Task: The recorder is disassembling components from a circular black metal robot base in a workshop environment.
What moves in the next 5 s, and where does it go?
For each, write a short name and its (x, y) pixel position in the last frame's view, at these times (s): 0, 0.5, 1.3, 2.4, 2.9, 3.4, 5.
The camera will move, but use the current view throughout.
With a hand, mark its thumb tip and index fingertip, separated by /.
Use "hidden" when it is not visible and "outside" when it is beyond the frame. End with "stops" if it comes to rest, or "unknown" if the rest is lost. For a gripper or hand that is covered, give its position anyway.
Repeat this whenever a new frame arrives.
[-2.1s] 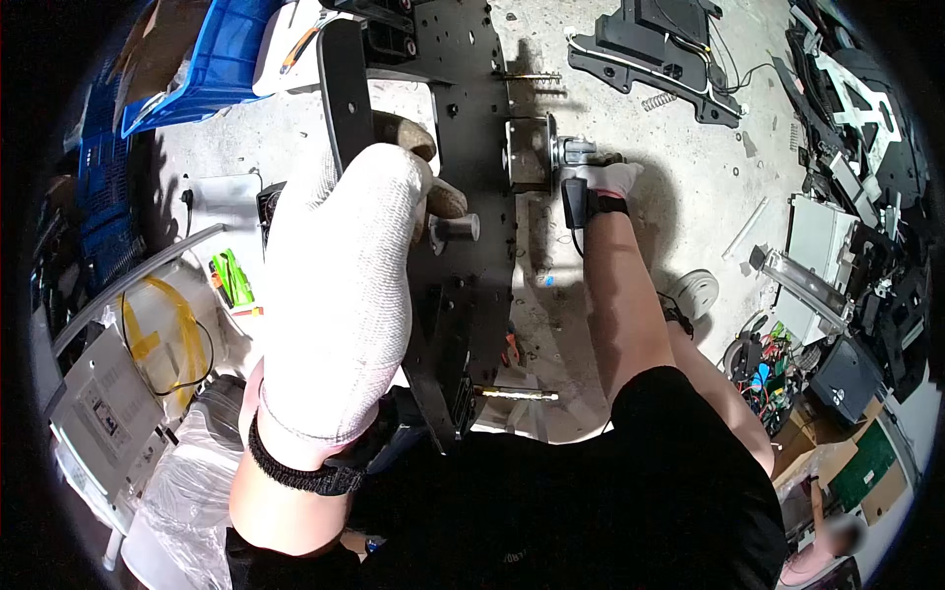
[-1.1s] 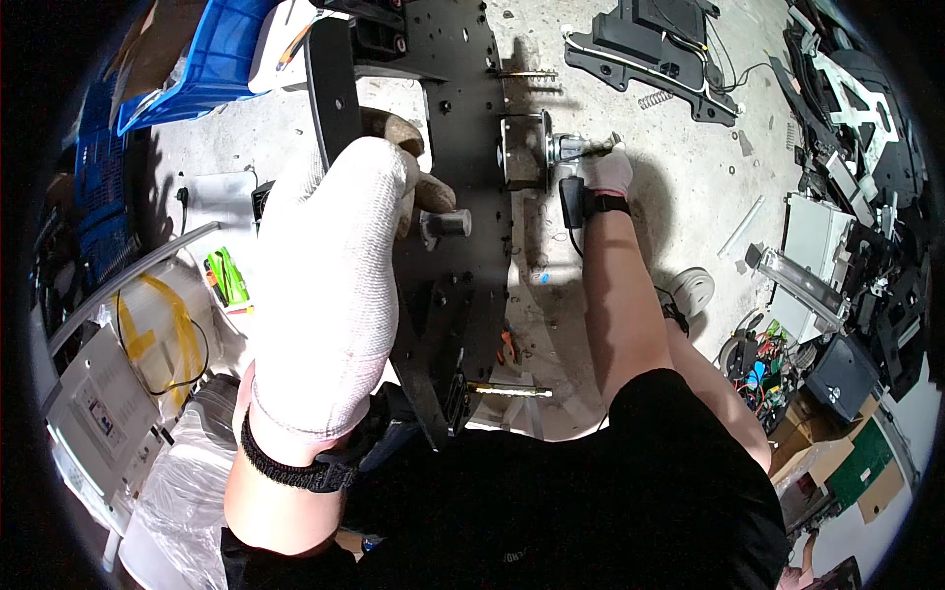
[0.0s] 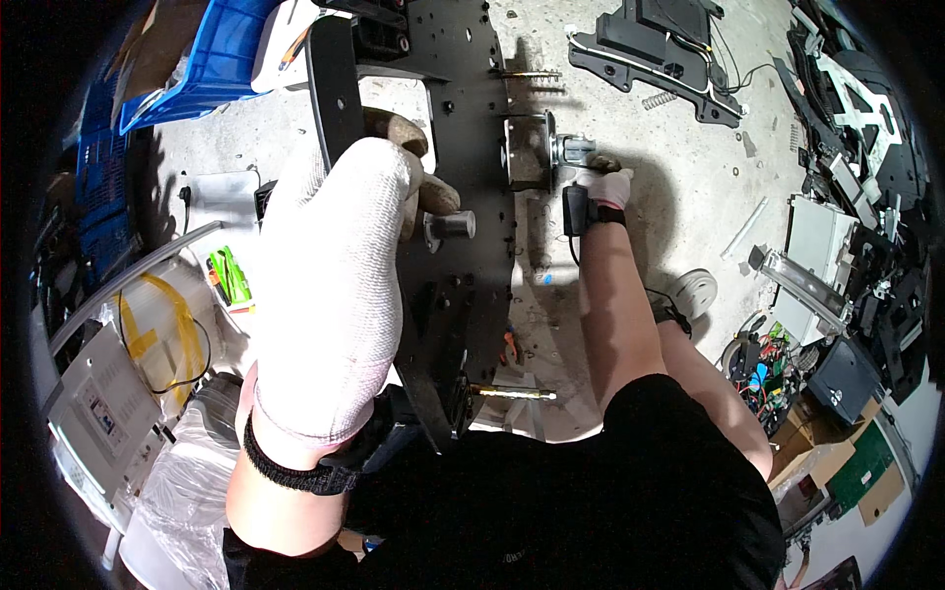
round black metal robot base: (461, 201) (476, 208) (481, 327) (484, 109) (479, 110) (414, 315) (390, 282)
black hex key: (591, 167) hidden hidden hidden hidden (710, 304) (544, 180)
left hand: (392, 168)/(408, 185) (432, 167)/(437, 219) (514, 129)/(516, 143) (579, 100)/(551, 90) (569, 132)/(544, 108) (384, 270)/(395, 262) (468, 320)/(470, 284)
right hand: (629, 170)/(607, 160) (581, 158)/(583, 171) (699, 141)/(683, 140) unknown

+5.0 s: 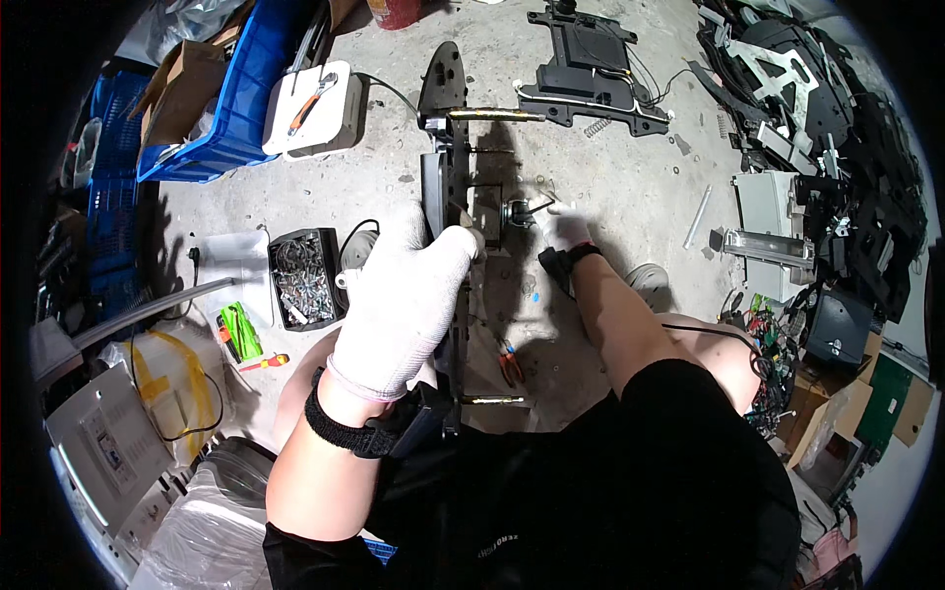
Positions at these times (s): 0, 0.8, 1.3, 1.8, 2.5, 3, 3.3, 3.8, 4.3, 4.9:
round black metal robot base: (455, 218) (535, 195) (526, 197) (581, 192) (530, 186) (527, 187) (518, 188) (499, 193) (506, 198) (512, 183)
black hex key: (537, 208) (588, 180) (571, 181) (614, 174) (559, 177) (566, 173) (549, 174) (515, 176) (522, 176) (534, 175)
left hand: (514, 235)/(510, 221) (540, 226)/(538, 210) (535, 223)/(530, 207) (590, 219)/(590, 202) (543, 218)/(542, 195) (535, 219)/(536, 194) (529, 220)/(531, 198) (504, 208)/(504, 196) (519, 206)/(518, 199) (518, 189)/(521, 183)
right hand: (577, 210)/(582, 199) (564, 192)/(571, 203) (553, 199)/(554, 201) (613, 191)/(612, 198) (550, 192)/(553, 198) (547, 198)/(552, 195) (539, 200)/(549, 193) (530, 144)/(535, 141) (543, 144)/(541, 154) (558, 177)/(545, 181)

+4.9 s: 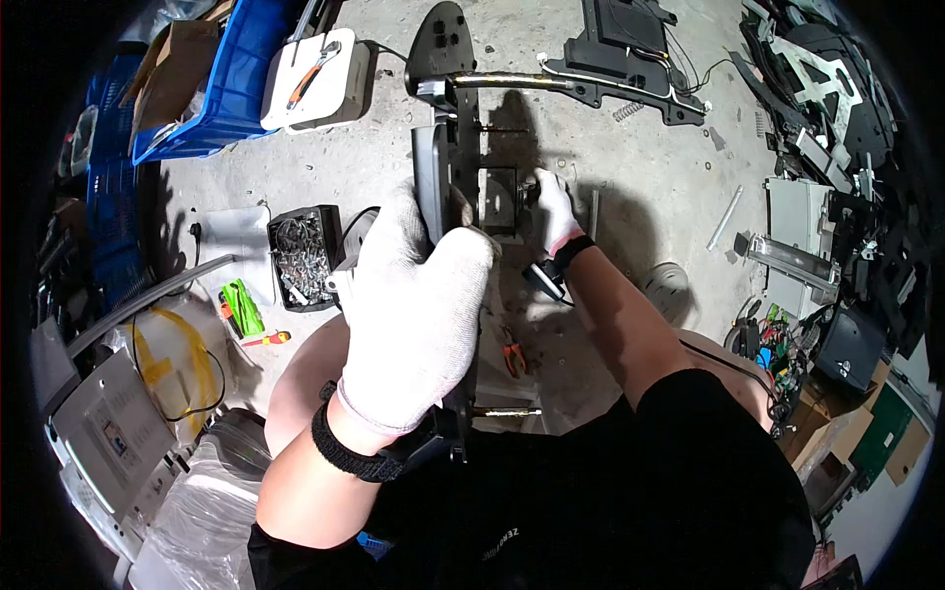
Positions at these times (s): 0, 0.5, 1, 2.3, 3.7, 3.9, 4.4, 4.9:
round black metal robot base: (459, 221) (477, 228) (440, 240) (452, 215) (439, 209) (431, 211) (424, 215) (412, 217)
black hex key: (509, 168) (507, 166) (481, 175) (520, 216) (552, 179) (561, 170) (558, 200) (538, 177)
left hand: (465, 230)/(471, 219) (499, 250)/(499, 224) (512, 262)/(512, 235) (459, 229)/(459, 216) (461, 219)/(459, 209) (458, 208)/(461, 210) (463, 222)/(464, 216) (450, 208)/(457, 213)
right hand: (536, 170)/(522, 173) (542, 195)/(521, 189) (538, 195)/(542, 202) (528, 223)/(535, 223) (577, 183)/(567, 180) (574, 164)/(559, 159) (565, 175)/(562, 171) (539, 201)/(536, 207)

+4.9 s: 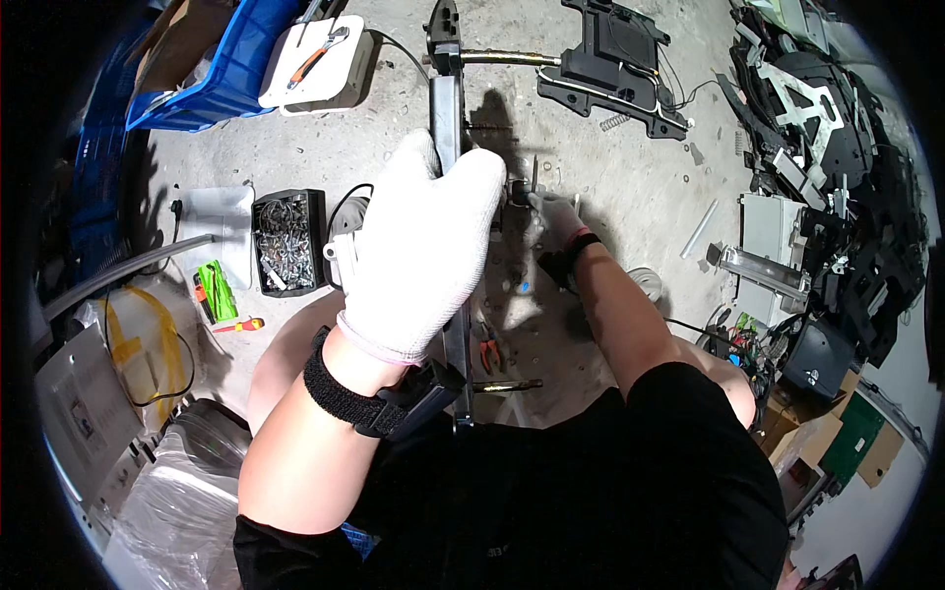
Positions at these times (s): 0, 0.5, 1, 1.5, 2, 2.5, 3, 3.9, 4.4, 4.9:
round black metal robot base: (450, 177) (483, 173) (483, 170) (484, 171) (485, 178) (478, 195) (493, 167) (497, 157) (486, 159) (473, 166)
black hex key: (534, 177) (537, 161) (523, 161) (504, 163) (508, 164) (520, 171) (534, 181) (533, 181) (541, 183) (546, 159)
left hand: (491, 171)/(491, 180) (477, 167)/(478, 172) (483, 162)/(485, 166) (487, 181)/(488, 176) (498, 190)/(497, 182) (543, 200)/(535, 182) (502, 167)/(496, 178) (498, 155)/(496, 159) (488, 161)/(485, 166) (501, 162)/(491, 177)
right hand: (533, 200)/(529, 205) (530, 187)/(533, 189) (531, 185)/(535, 187) (523, 162)/(521, 175) (530, 133)/(520, 145) (545, 131)/(528, 145) (532, 189)/(530, 186) (535, 192)/(536, 189) (542, 190)/(544, 188) (555, 176)/(549, 180)

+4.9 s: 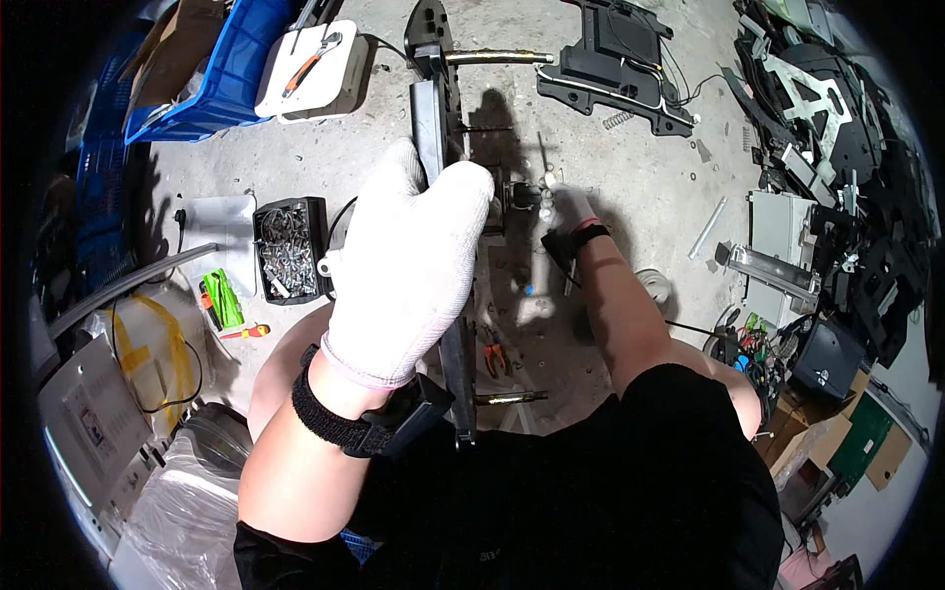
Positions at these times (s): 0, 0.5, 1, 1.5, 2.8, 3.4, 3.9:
round black metal robot base: (446, 184) (454, 177) (436, 188) (461, 182) (429, 195) (463, 187) (462, 184)
black hex key: (543, 159) (540, 161) (519, 164) (528, 169) (541, 192) (549, 184) (552, 186)
left hand: (475, 179)/(467, 194) (473, 179)/(466, 188) (463, 206)/(462, 191) (484, 214)/(485, 166) (482, 210)/(484, 188) (486, 210)/(500, 179) (484, 203)/(488, 194)
right hand: (554, 176)/(547, 180) (525, 181)/(533, 182) (512, 185)/(517, 183) (522, 174)/(531, 175) (557, 194)/(562, 191) (563, 179)/(557, 184) (575, 179)/(560, 174)

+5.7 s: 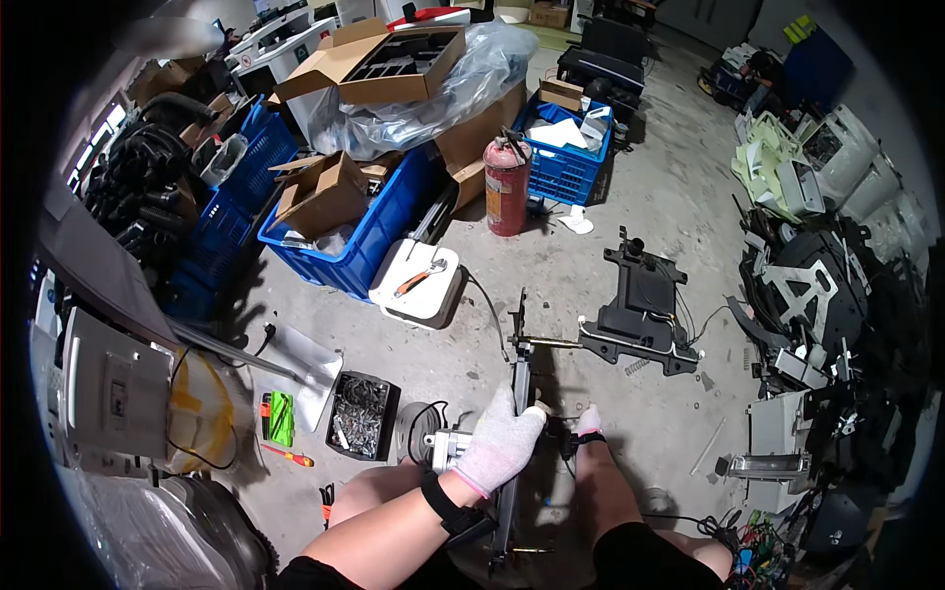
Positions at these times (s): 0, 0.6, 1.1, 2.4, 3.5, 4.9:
round black metal robot base: (518, 413) (515, 409) (531, 422) (538, 389) (533, 467) (426, 406)
black hex key: hidden (588, 399) (661, 363) hidden hidden hidden
left hand: (537, 411)/(522, 401) (532, 409)/(524, 403) (558, 394)/(546, 386) (595, 381)/(572, 368) (552, 361)/(563, 364) (370, 390)/(386, 346)
right hand: (600, 409)/(588, 417) (586, 394)/(577, 399) (683, 353)/(669, 360) (655, 362)/(607, 362) (582, 569)/(594, 558) (404, 516)/(423, 516)

